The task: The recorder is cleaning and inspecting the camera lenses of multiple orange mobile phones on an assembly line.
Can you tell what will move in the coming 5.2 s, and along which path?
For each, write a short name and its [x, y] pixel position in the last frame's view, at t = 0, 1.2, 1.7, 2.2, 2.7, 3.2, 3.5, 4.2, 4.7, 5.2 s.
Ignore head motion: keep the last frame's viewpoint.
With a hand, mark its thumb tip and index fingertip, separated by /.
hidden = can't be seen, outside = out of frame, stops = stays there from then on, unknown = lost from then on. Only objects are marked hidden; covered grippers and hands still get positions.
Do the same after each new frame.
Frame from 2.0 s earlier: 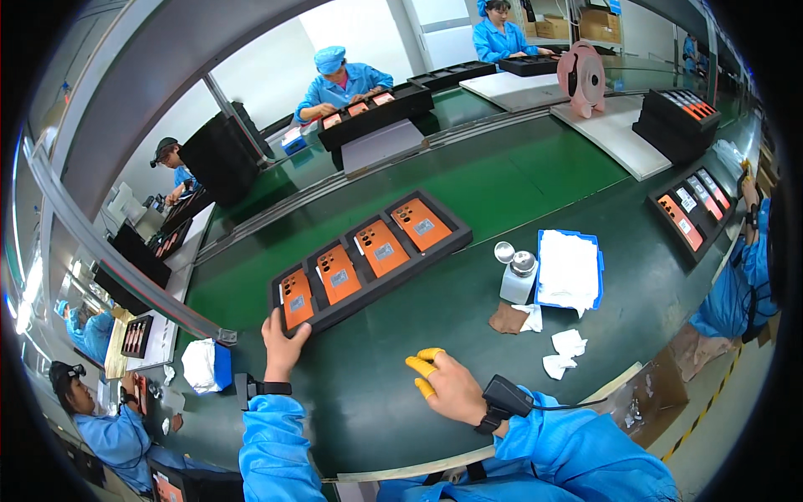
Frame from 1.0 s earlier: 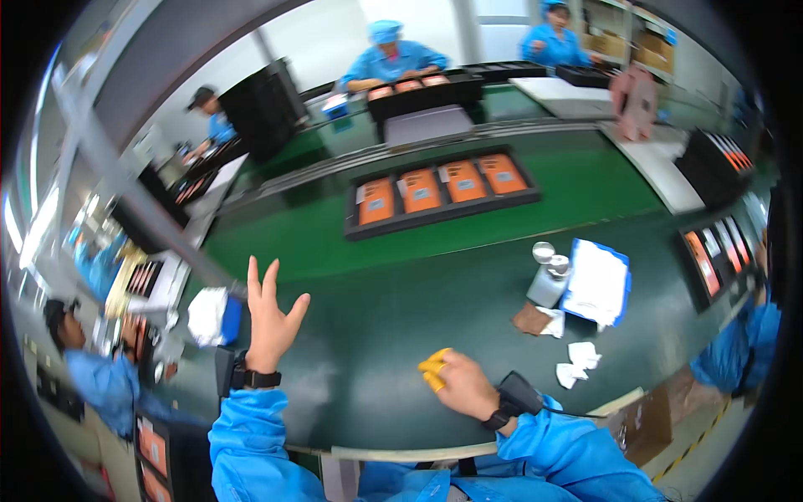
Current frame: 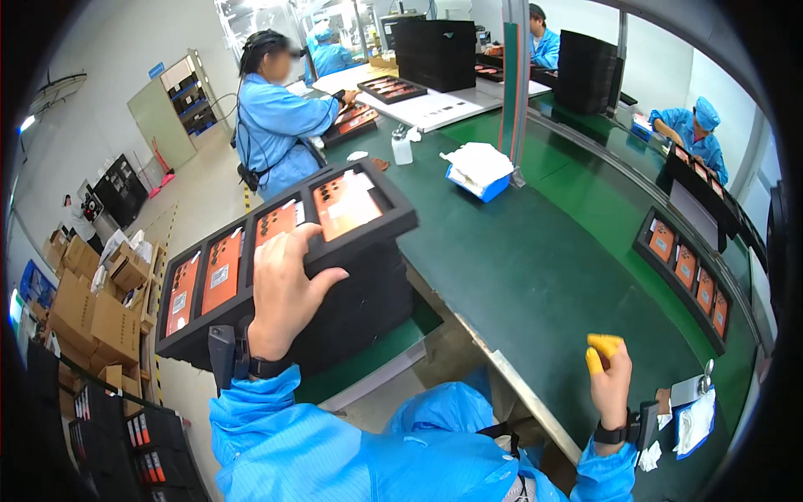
black foam tray: [270, 243] [388, 254] [557, 327] [559, 346] [567, 347] stops
orange phone: [348, 205] hidden [628, 375] [610, 399] [618, 398] [609, 398] [619, 385] [617, 386] [616, 395] [643, 389]
orange phone: [277, 230] hidden [553, 322] [571, 359] [581, 363] [586, 366] [586, 367] [592, 361] [603, 363] [611, 352]
orange phone: [222, 271] hidden [487, 266] [536, 316] [549, 315] stops
orange phone: [182, 294] hidden [432, 219] [512, 281] stops
left hand: [339, 276]/[315, 230] [282, 223]/[271, 198] [357, 190]/[348, 190] [462, 255]/[450, 246] [563, 350]/[566, 340] [575, 354]/[551, 360] [581, 363]/[563, 359] [587, 347]/[593, 357] [588, 343]/[595, 355] [592, 330]/[604, 343]
right hand: [591, 353]/[591, 341] [413, 283]/[417, 258] [620, 450]/[629, 426] [595, 459]/[608, 448] [554, 405]/[574, 388] [599, 426]/[614, 428] [593, 408]/[621, 402] [583, 406]/[616, 399] [617, 413]/[637, 392] [664, 400]/[655, 386]

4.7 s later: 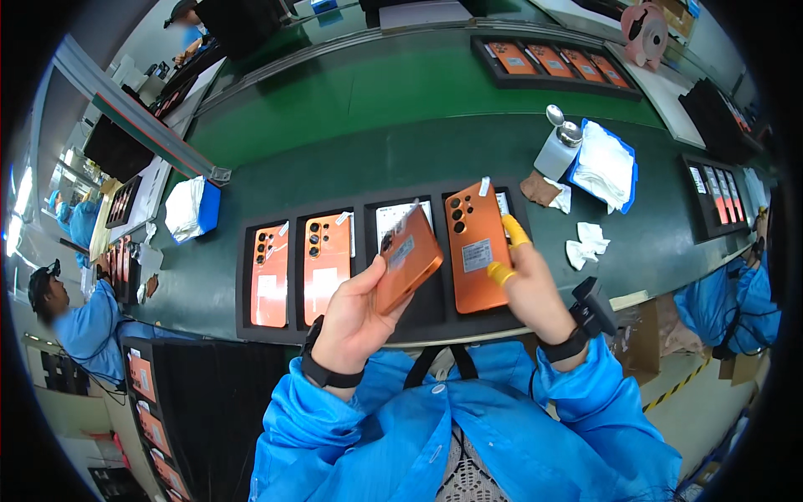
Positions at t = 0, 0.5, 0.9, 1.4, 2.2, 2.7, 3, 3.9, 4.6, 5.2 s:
orange phone: [478, 247] [495, 220] [491, 224] [484, 243] [516, 234] [480, 227] stops
orange phone: [406, 257] [403, 241] [402, 242] [397, 242] [385, 228] [401, 233] [398, 226] stops
orange phone: [326, 269] [326, 269] [326, 269] [326, 269] [326, 269] [326, 269] [326, 269] [326, 269] [300, 263] [326, 254]
orange phone: [270, 276] [270, 276] [270, 276] [270, 276] [270, 276] [270, 276] [270, 276] [281, 278] [243, 279] [259, 273]
left hand: [375, 253]/[400, 251] [366, 240]/[395, 234] [363, 240]/[387, 234] [398, 254]/[391, 233] [373, 251]/[369, 245] [384, 227]/[385, 209] [342, 245]/[333, 214] [260, 256]/[256, 281] [226, 275]/[239, 267] [234, 280]/[250, 264]
right hand: [495, 264]/[498, 221] [534, 208]/[505, 205] [527, 217]/[502, 207] [507, 237]/[491, 220] [517, 267]/[533, 236] [498, 230]/[508, 198] [490, 238]/[488, 200] [345, 312]/[361, 276] [299, 323]/[314, 263] [346, 242]/[343, 235]

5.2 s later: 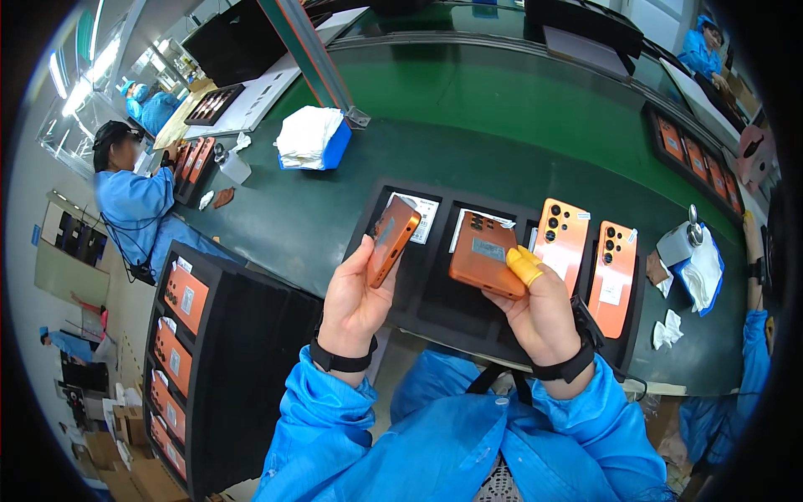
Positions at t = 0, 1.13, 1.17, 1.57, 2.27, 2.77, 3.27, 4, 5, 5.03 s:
orange phone: [487, 254] [545, 257] [543, 258] [546, 255] [475, 236] stops
orange phone: [393, 241] [449, 240] [450, 240] [463, 238] [390, 206] [408, 218] stops
clear protective films: hidden hidden hidden hidden hidden hidden hidden [561, 244] [491, 219] [489, 216]
left hand: [361, 237]/[384, 227] [446, 241]/[446, 205] [453, 242]/[452, 205] [470, 246]/[464, 208] [371, 195]/[380, 185] [427, 256]/[419, 226] [580, 336]/[596, 277] [531, 321]/[525, 266] [467, 299]/[432, 246] [466, 299]/[432, 246]
right hand: [516, 252]/[504, 241] [556, 261]/[527, 239] [558, 262]/[529, 239] [558, 260]/[535, 262] [488, 251]/[504, 217] [614, 239]/[610, 222] [628, 253]/[630, 242] [584, 214]/[588, 202] [498, 194]/[498, 166] [492, 201]/[487, 175]

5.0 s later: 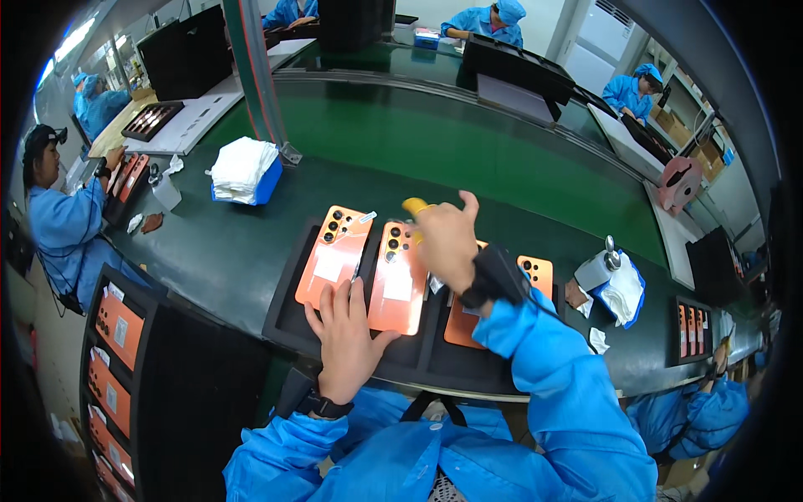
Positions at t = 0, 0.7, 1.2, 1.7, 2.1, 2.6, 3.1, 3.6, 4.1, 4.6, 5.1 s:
clear protective films: [409, 255] [356, 236] [286, 463] [676, 376] [571, 423] [549, 415] [590, 418] hidden hidden hidden hidden
white cleaning wipe: [597, 344] [597, 344] [597, 344] [597, 344] [597, 344] [597, 344] [597, 344] [579, 349] [539, 371] [520, 380] [524, 389]
left hand: [391, 333]/[356, 284] [330, 318]/[300, 282] [331, 314]/[282, 270] [299, 302]/[268, 264] [288, 283]/[256, 250] [298, 282]/[269, 260] [391, 318]/[380, 294] [422, 337]/[419, 317] [521, 377]/[520, 370] [505, 380]/[505, 376] [497, 384]/[504, 383]
right hand: [413, 241]/[409, 216] [373, 216]/[377, 191] [362, 445]/[334, 438] [685, 405]/[689, 397] [574, 441]/[579, 441] [547, 422]/[554, 417] [631, 394]/[642, 388] [574, 354]/[574, 346] [543, 372]/[535, 356] [512, 394]/[521, 376] [531, 385]/[527, 370]

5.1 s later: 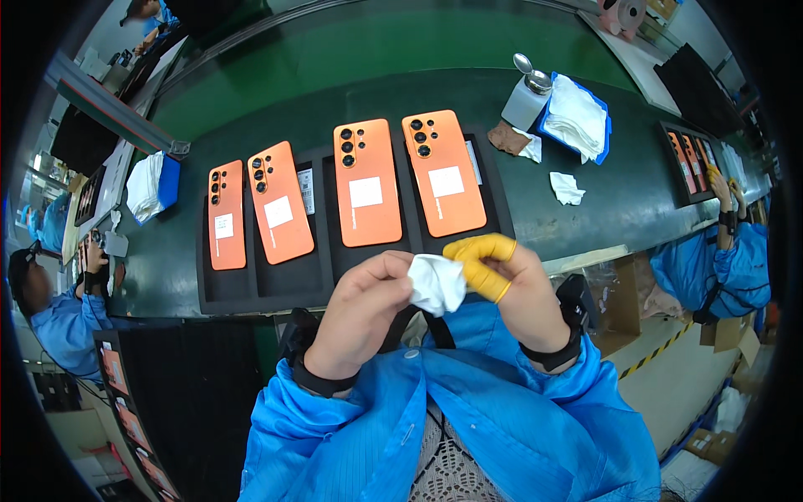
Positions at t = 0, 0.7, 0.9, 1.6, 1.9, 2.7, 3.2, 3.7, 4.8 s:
white cleaning wipe: [435, 282] [428, 295] [429, 300] [411, 309] [449, 268] [425, 266] [418, 266] [419, 270] [543, 85]
left hand: [408, 282]/[418, 279] [385, 293]/[390, 287] [383, 293]/[387, 291] [375, 302]/[378, 299] [379, 277]/[381, 268] [405, 280]/[411, 261] [361, 261]/[409, 253] [415, 283]/[422, 248] [467, 283]/[461, 238]
right hand: [462, 271]/[452, 252] [456, 279]/[449, 262] [470, 262]/[455, 238] [440, 298]/[422, 276] [450, 270]/[443, 250] [431, 275]/[451, 211] [428, 293]/[432, 233] [436, 269]/[439, 217] [564, 99]/[556, 90]

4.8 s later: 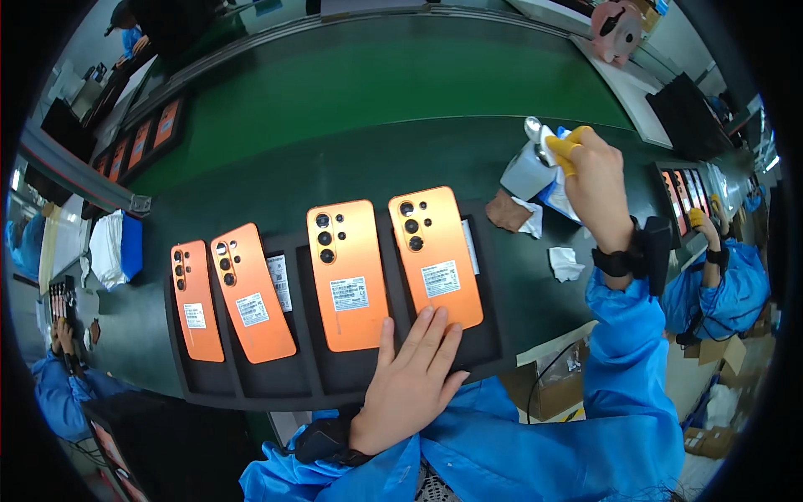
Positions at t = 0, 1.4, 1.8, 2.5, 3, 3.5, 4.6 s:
white cleaning wipe: [548, 146] [404, 229] [405, 203] [408, 245] [412, 244] [433, 244] [408, 246]
right hand: [571, 164]/[562, 152] [435, 240]/[425, 227] [430, 229]/[427, 223] [440, 250]/[426, 248] [453, 243]/[430, 237] [474, 243]/[440, 238] [446, 254]/[423, 245]

